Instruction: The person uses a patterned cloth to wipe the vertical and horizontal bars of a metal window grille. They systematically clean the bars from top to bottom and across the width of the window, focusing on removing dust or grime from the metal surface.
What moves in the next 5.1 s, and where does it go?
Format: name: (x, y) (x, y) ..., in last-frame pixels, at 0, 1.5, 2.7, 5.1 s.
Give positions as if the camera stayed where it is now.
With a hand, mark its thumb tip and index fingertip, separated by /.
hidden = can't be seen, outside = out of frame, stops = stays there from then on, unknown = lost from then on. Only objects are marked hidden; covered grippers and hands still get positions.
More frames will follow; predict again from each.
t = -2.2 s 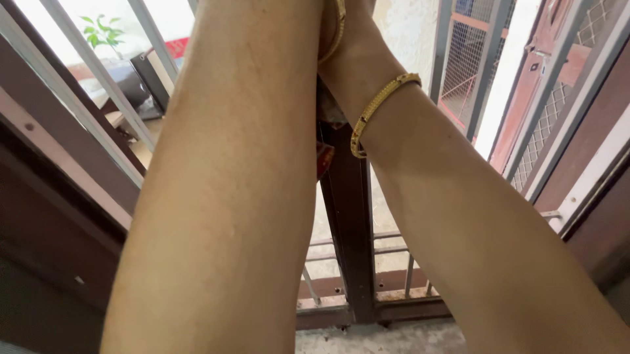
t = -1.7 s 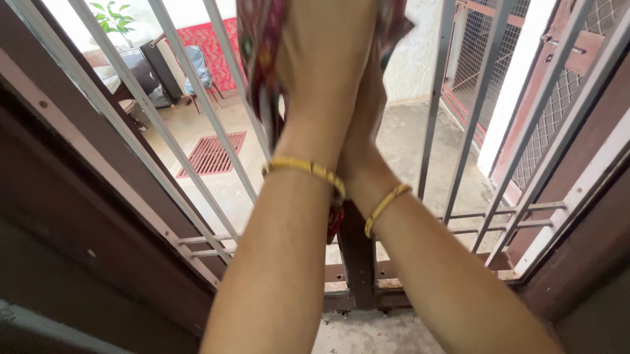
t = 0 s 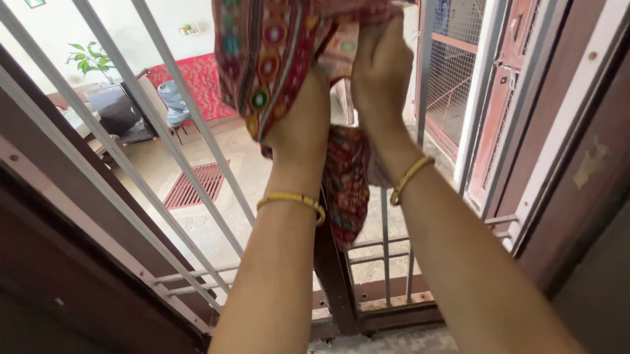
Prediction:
red patterned cloth: (310, 69) (412, 134) (415, 162) (469, 193)
left hand: (308, 67)/(303, 62) outside/(407, 4) (407, 171)/(415, 168) (462, 97)/(471, 112)
right hand: (370, 28)/(373, 27) outside (434, 156)/(427, 162) (508, 77)/(507, 91)

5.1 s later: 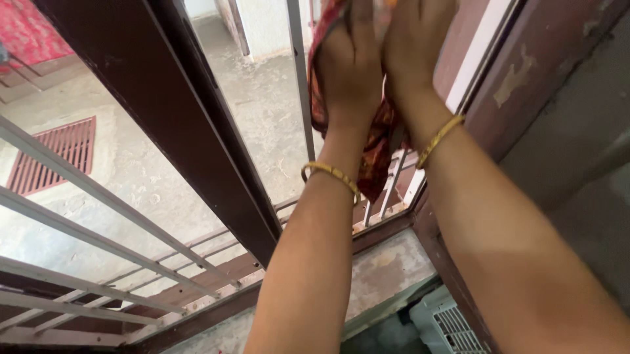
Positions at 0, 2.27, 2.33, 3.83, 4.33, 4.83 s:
red patterned cloth: (379, 128) (431, 99) (428, 114) (353, 43) (346, 107) (341, 155)
left hand: (361, 6)/(372, 27) outside outside (385, 30)/outside unknown

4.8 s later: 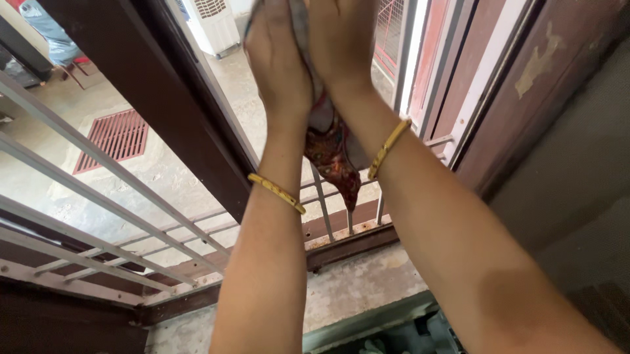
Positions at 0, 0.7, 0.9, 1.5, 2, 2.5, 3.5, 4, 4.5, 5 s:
red patterned cloth: (328, 138) (325, 97) (326, 127) (319, 176) (324, 176) (298, 199) (305, 193) (340, 170) (342, 178) (339, 185)
left hand: (273, 6)/(294, 13) (303, 112)/(316, 106) (310, 132)/(322, 126) (317, 194)/(316, 194) (317, 200)/(315, 204) (316, 221)/(313, 221) (324, 212)/(319, 209) (353, 192)/(350, 193) (346, 204)/(345, 204) (348, 209)/(347, 207)

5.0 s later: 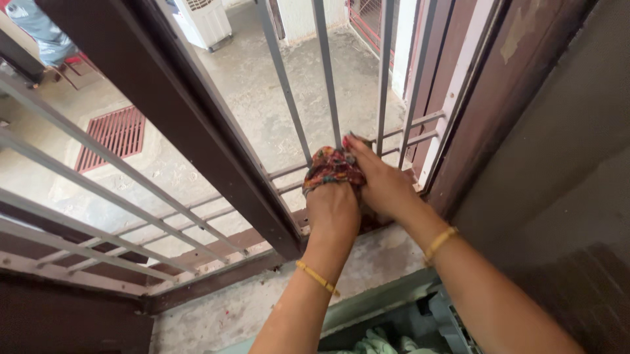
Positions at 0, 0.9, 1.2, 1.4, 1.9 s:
right hand: (364, 181)/(349, 137) (346, 152)/(340, 131) (372, 173)/(356, 140) (353, 154)/(348, 130) (354, 157)/(350, 134)

